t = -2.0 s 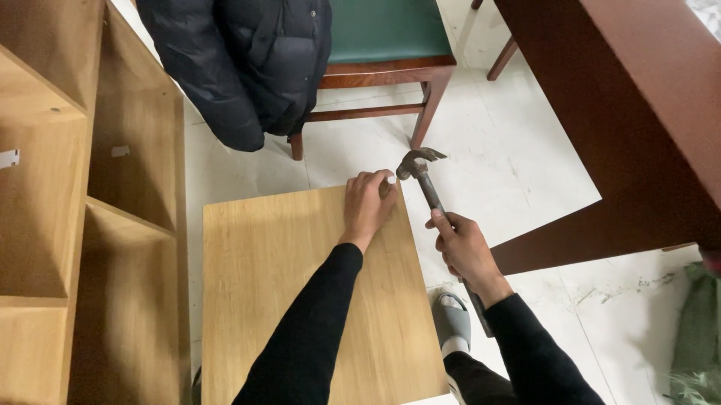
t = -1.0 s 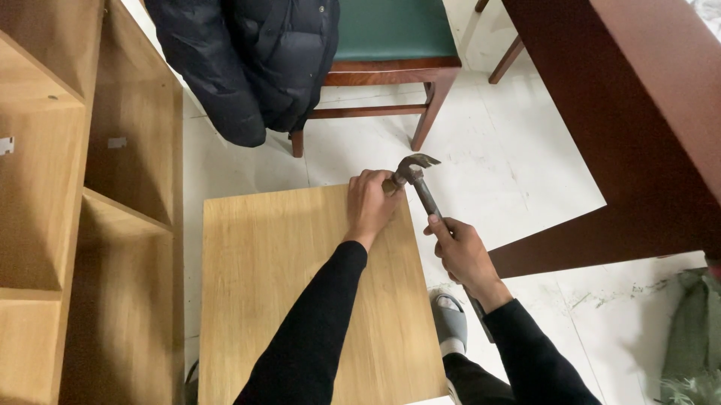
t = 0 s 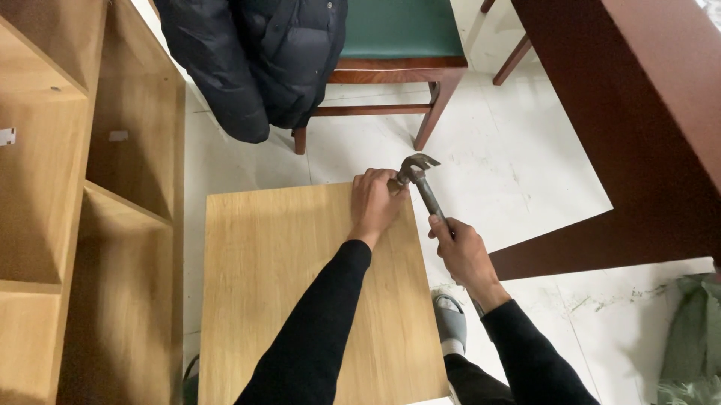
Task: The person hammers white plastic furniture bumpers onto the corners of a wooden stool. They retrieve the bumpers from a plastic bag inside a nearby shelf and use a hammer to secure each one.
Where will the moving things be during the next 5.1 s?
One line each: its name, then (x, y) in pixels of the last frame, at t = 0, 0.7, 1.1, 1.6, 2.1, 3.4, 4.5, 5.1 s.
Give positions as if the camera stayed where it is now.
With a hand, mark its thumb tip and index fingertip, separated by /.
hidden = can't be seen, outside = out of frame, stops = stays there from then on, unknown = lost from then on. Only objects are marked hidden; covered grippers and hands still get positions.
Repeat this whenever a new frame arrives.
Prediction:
left hand: (406, 191)/(398, 180) (406, 192)/(399, 180) (406, 210)/(372, 178) stops

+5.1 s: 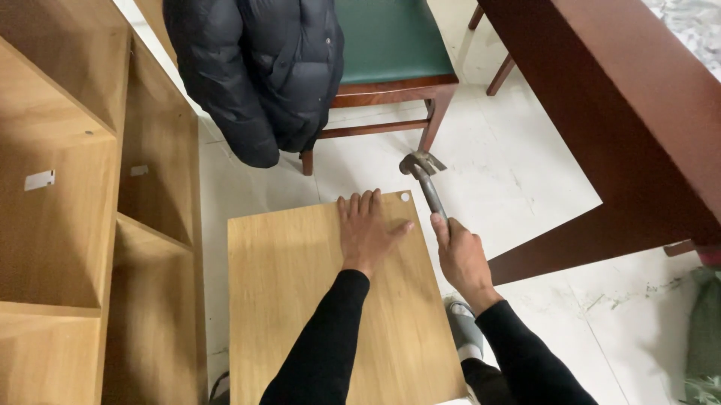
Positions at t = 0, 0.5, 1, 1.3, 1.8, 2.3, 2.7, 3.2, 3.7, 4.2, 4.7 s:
claw hammer: (439, 215) (439, 218) (435, 226) (444, 229) (359, 338) (298, 395) (298, 392) (299, 391) (301, 389) (366, 387) outside
white plastic bumper: hidden hidden hidden hidden hidden hidden hidden hidden hidden outside (428, 397)
left hand: (410, 222)/(378, 192) (413, 223)/(378, 192) (411, 226)/(377, 191) (385, 252)/(364, 215) outside outside outside outside outside outside/(136, 399) outside/(427, 391)
right hand: (437, 213)/(440, 245) (437, 213)/(439, 246) (433, 227)/(438, 257) (443, 229)/(441, 261) (342, 325)/(352, 348) (269, 391)/(296, 404) (270, 386)/(296, 401) (271, 383)/(295, 399) (272, 382)/(296, 398) (346, 374)/(361, 401) outside

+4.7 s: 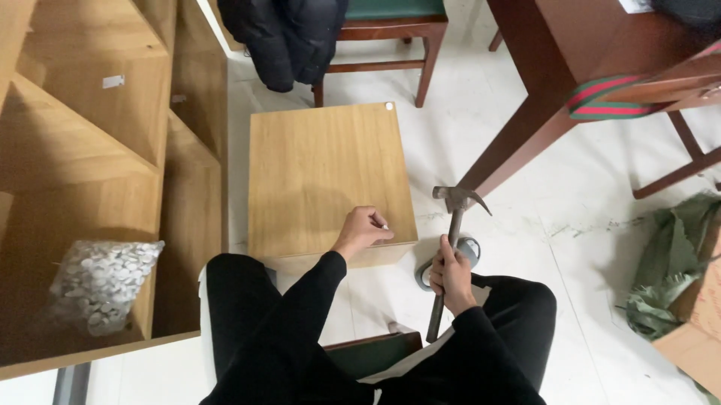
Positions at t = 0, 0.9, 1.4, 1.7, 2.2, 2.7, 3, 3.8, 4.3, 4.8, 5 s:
claw hammer: (449, 250) (457, 255) (456, 253) (462, 230) (463, 232) (464, 237) (461, 239) (469, 231) (454, 241) stops
white plastic bumper: (385, 227) (410, 227) (411, 228) (411, 229) (410, 231) (411, 230) (405, 234) (411, 225) hidden hidden hidden
left hand: (393, 235)/(386, 225) (412, 233)/(418, 221) (411, 234)/(416, 224) (412, 235)/(414, 224) (411, 239)/(412, 227) (413, 238)/(412, 228) (408, 241)/(405, 230) (414, 229)/(412, 220) (416, 239)/(410, 229) stops
right hand: (442, 234)/(441, 258) (451, 238)/(447, 262) (451, 236)/(447, 259) (458, 218)/(451, 243) (463, 236)/(470, 259) (468, 247)/(476, 269) (465, 249)/(477, 270) (471, 241)/(477, 263) (461, 252)/(474, 272) stops

